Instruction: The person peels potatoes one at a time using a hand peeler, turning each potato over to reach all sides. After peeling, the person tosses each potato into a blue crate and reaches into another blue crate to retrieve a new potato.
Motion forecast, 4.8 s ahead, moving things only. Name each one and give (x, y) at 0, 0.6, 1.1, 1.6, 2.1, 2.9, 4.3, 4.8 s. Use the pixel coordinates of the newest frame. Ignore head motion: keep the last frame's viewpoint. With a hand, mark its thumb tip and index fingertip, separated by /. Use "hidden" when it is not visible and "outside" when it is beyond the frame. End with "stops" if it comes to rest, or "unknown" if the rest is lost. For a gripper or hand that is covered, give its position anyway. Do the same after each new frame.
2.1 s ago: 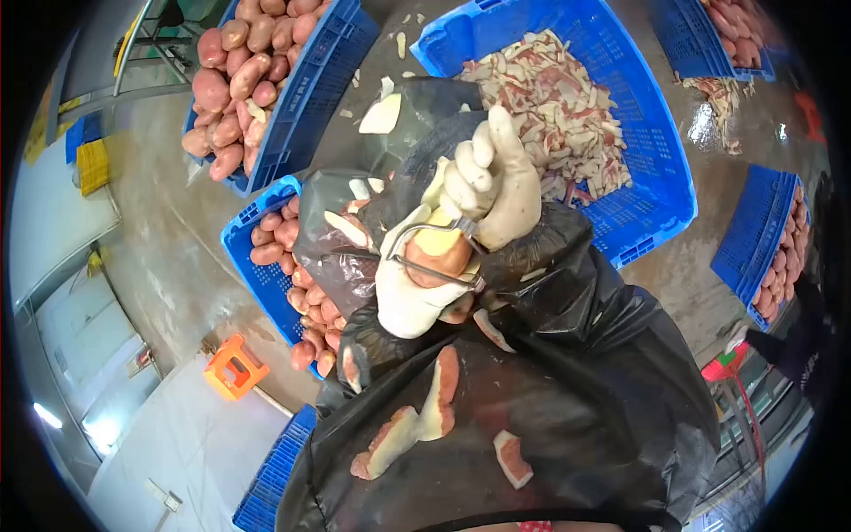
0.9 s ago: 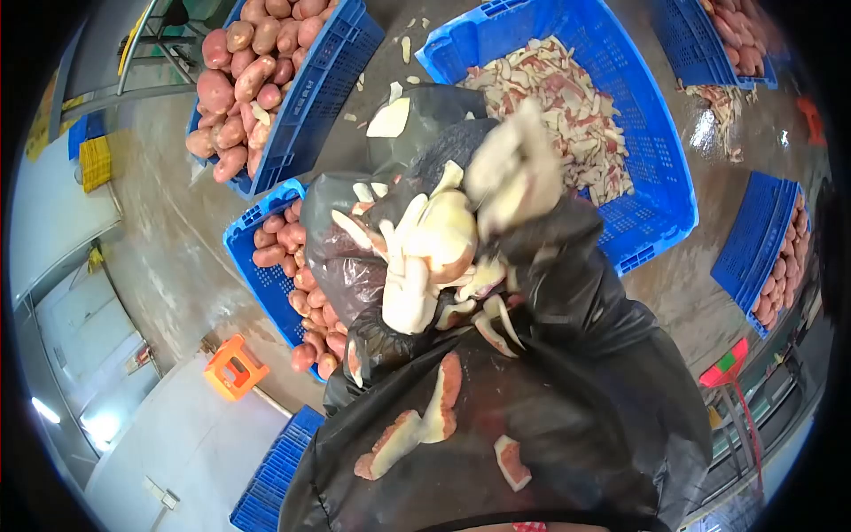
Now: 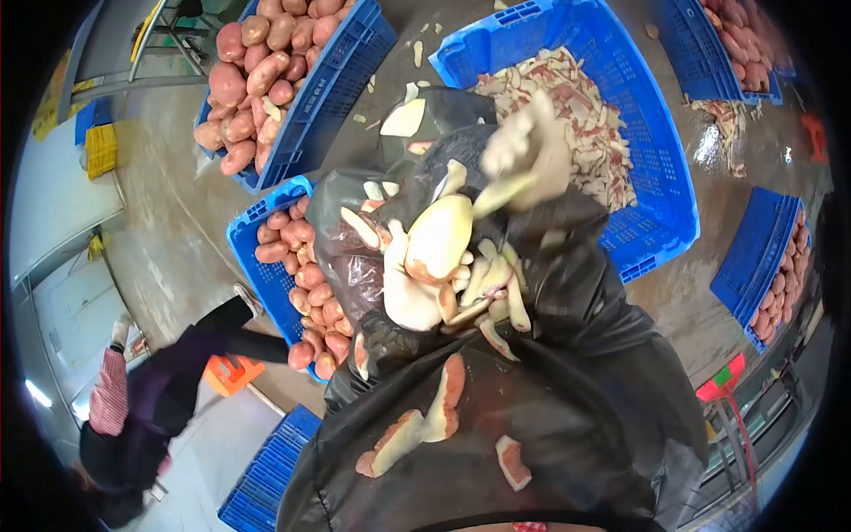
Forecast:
metal hand peeler: (479, 189) (497, 207) (453, 227) (467, 213) (471, 238) (460, 245) (466, 236) (481, 198)
red-skinned potato: (439, 239) (464, 258) (446, 241) (443, 242) (455, 250) (456, 257) (449, 264) (453, 265)
left hand: (392, 228)/(443, 218) (482, 290)/(462, 248) (465, 273)/(407, 217) (476, 271)/(433, 198) (476, 283)/(442, 209) (479, 292)/(457, 219) (434, 299)/(477, 236) (438, 289)/(457, 219)
right hand: (540, 95)/(534, 135) (542, 96)/(528, 128) (516, 106)/(494, 143) (538, 89)/(525, 129) (545, 123)/(527, 165) (517, 118)/(502, 152) (530, 128)/(513, 170) (544, 105)/(524, 132)

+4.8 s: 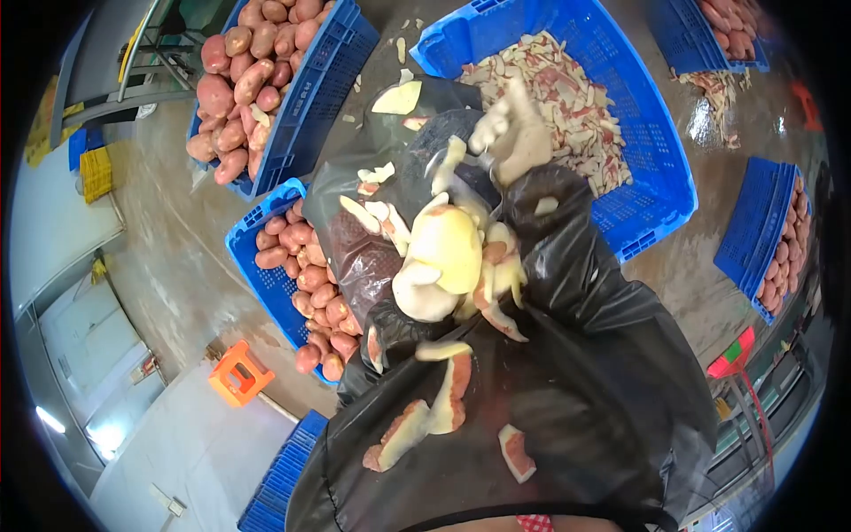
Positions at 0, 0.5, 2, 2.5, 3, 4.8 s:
metal hand peeler: (468, 180) (490, 192) (497, 183) (424, 207) (426, 177) (475, 185)
red-skinned potato: hidden hidden hidden hidden (300, 308) (450, 221)
left hand: (431, 272)/(446, 203) (438, 266)/(463, 210) (488, 265)/(462, 211) (154, 195)/(145, 166) (306, 315)/(302, 307) (477, 258)/(420, 190)
right hand: (523, 82)/(505, 109) (553, 78)/(537, 110) (561, 99)/(539, 121) (452, 79)/(426, 118) (413, 72)/(402, 103) (531, 92)/(527, 117)

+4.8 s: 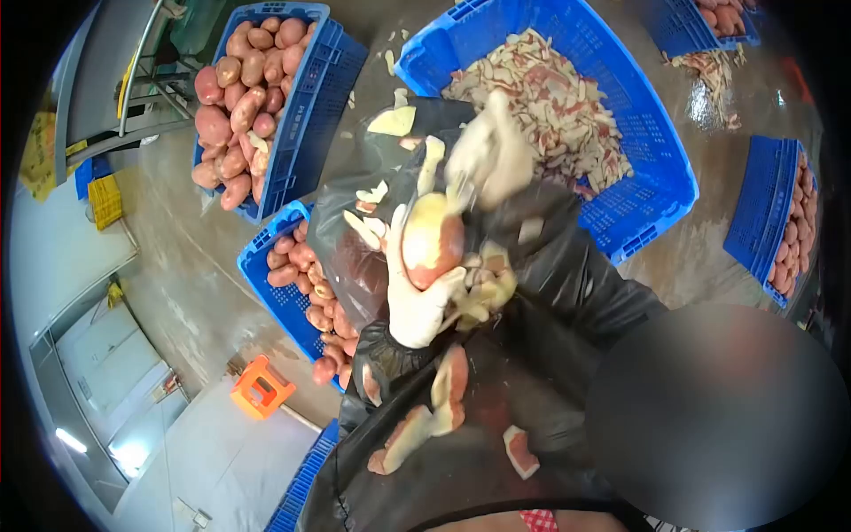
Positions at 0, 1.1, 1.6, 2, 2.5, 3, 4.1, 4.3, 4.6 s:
metal hand peeler: (455, 203) (437, 247) (448, 228) (439, 221) (425, 242) (446, 180) (460, 235) (460, 244) (455, 183)
red-skinned potato: (433, 241) (427, 255) (422, 247) (415, 245) (424, 246) (415, 235) (457, 257) (450, 260) (429, 250)
left hand: (461, 275)/(404, 213) (454, 287)/(411, 240) (441, 278)/(401, 225) (414, 272)/(406, 234) (452, 274)/(404, 205) (416, 267)/(388, 208) (469, 265)/(439, 233) (466, 269)/(433, 228) (455, 276)/(432, 225)
right hand: (504, 103)/(500, 131) (475, 113)/(465, 162) (514, 101)/(500, 146) (479, 119)/(470, 152) (475, 97)/(467, 141) (496, 85)/(483, 111) (523, 108)/(510, 142) (522, 109)/(507, 145) (528, 97)/(506, 126)

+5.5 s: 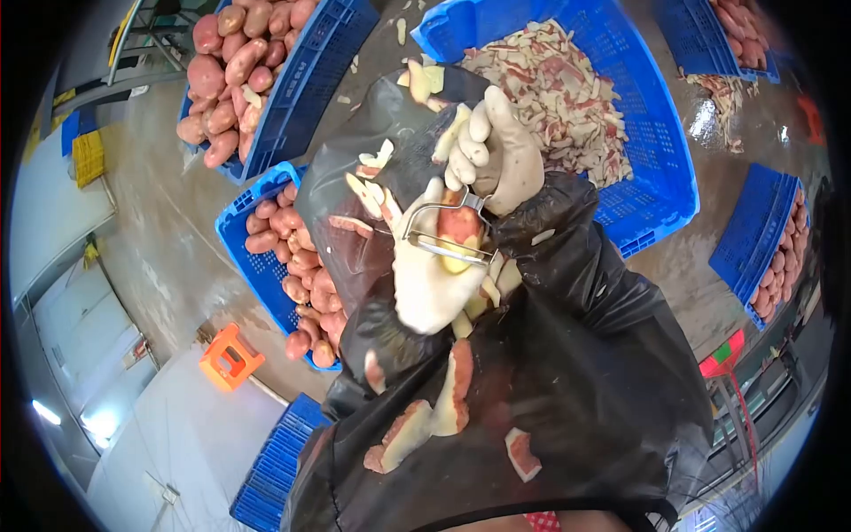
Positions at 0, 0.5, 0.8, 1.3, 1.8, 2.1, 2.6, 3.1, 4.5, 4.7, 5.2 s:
metal hand peeler: (452, 226) (478, 159) (458, 206) (458, 208) (472, 228) (461, 167) (480, 173) (481, 158) (425, 207) (436, 193) (424, 187)
red-skinned potato: (459, 233) (450, 224) (438, 232) (436, 241) (456, 243) (452, 242) (455, 236) (440, 242) hidden hidden hidden
left hand: (480, 253)/(438, 189) (482, 264)/(449, 178) (454, 267)/(426, 175) (408, 238)/(429, 187) (480, 292)/(452, 195) (463, 278)/(447, 195) (458, 277)/(444, 189) (421, 243)/(451, 198) unknown
right hand: (505, 91)/(483, 130) (554, 65)/(533, 101) (543, 70)/(523, 113) (535, 71)/(519, 110) (540, 79)/(524, 117) (522, 69)/(503, 106) (535, 72)/(513, 97) (548, 61)/(530, 96) (455, 78)/(437, 114) (451, 75)/(420, 108) (413, 69)/(394, 103)

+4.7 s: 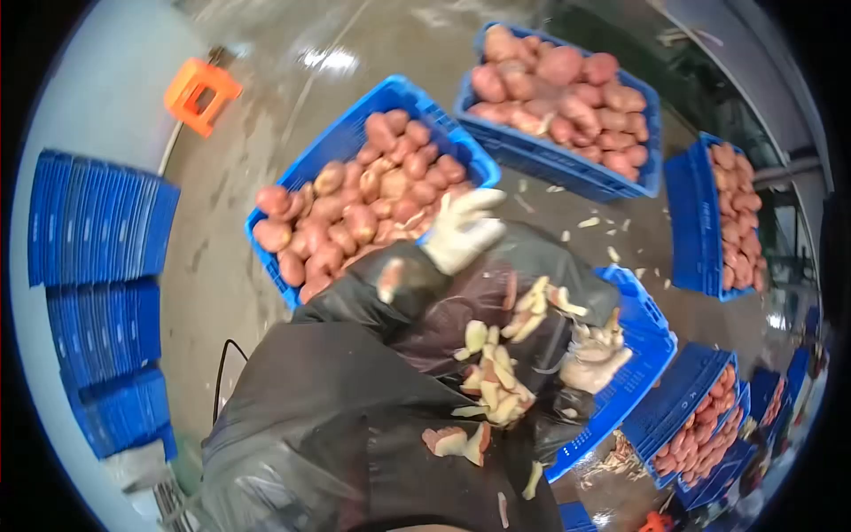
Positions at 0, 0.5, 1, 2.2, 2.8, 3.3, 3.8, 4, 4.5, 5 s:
metal hand peeler: (556, 356) (558, 347) (577, 394) (572, 371) (590, 368) (593, 371) (587, 363) (572, 357) (583, 338) (591, 351)
red-skinned potato: hidden (366, 170) (545, 362) (548, 368) (562, 381) (550, 363) (572, 352) (566, 360) (559, 370) (563, 357)
left hand: (492, 223)/(491, 199) (374, 187)/(376, 172) (535, 383)/(557, 339) (532, 393)/(560, 347) (569, 385)/(571, 359) (548, 345)/(552, 364) (546, 380)/(567, 335) (546, 383)/(580, 336) (540, 384)/(572, 348) (543, 379)/(568, 342)
right hand: (633, 351)/(617, 343) (638, 335)/(621, 331) (659, 392)/(636, 404) (631, 366)/(611, 365) (632, 378)/(617, 382) (637, 378)/(623, 380) (641, 359)/(623, 362) (632, 358)/(617, 360) (632, 355)/(622, 353) (635, 376)/(624, 371)

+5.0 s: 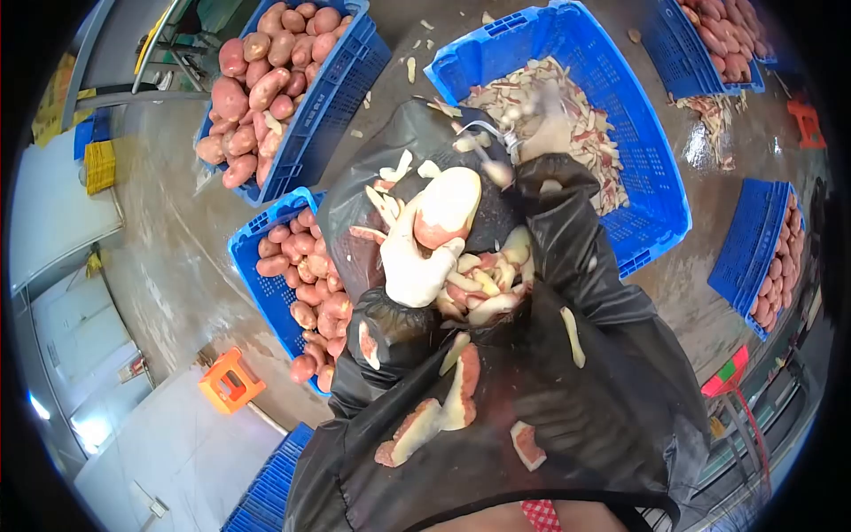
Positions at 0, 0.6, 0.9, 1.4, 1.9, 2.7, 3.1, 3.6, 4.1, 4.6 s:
metal hand peeler: (485, 146) (471, 213) (480, 194) (457, 216) (456, 195) (473, 161) (443, 247) (462, 238) (464, 235) (478, 198)
red-skinned potato: (447, 209) (467, 243) (456, 243) (439, 225) (438, 234) (430, 234) (451, 258) stops
left hand: (462, 245)/(431, 196) (472, 253)/(450, 220) (472, 259)/(446, 219) (467, 257)/(422, 209) (455, 260)/(425, 195) (404, 230)/(435, 202) (483, 294)/(464, 234) (459, 289)/(464, 232) (435, 275)/(446, 217) (418, 238)/(454, 222)
right hand: (553, 84)/(534, 102) (522, 115)/(507, 150) (544, 113)/(527, 139) (519, 107)/(498, 139) (506, 103)/(489, 117) (528, 88)/(510, 117) (475, 118)/(464, 159) (509, 113)/(500, 156) (526, 108)/(504, 139) (539, 106)/(515, 143)

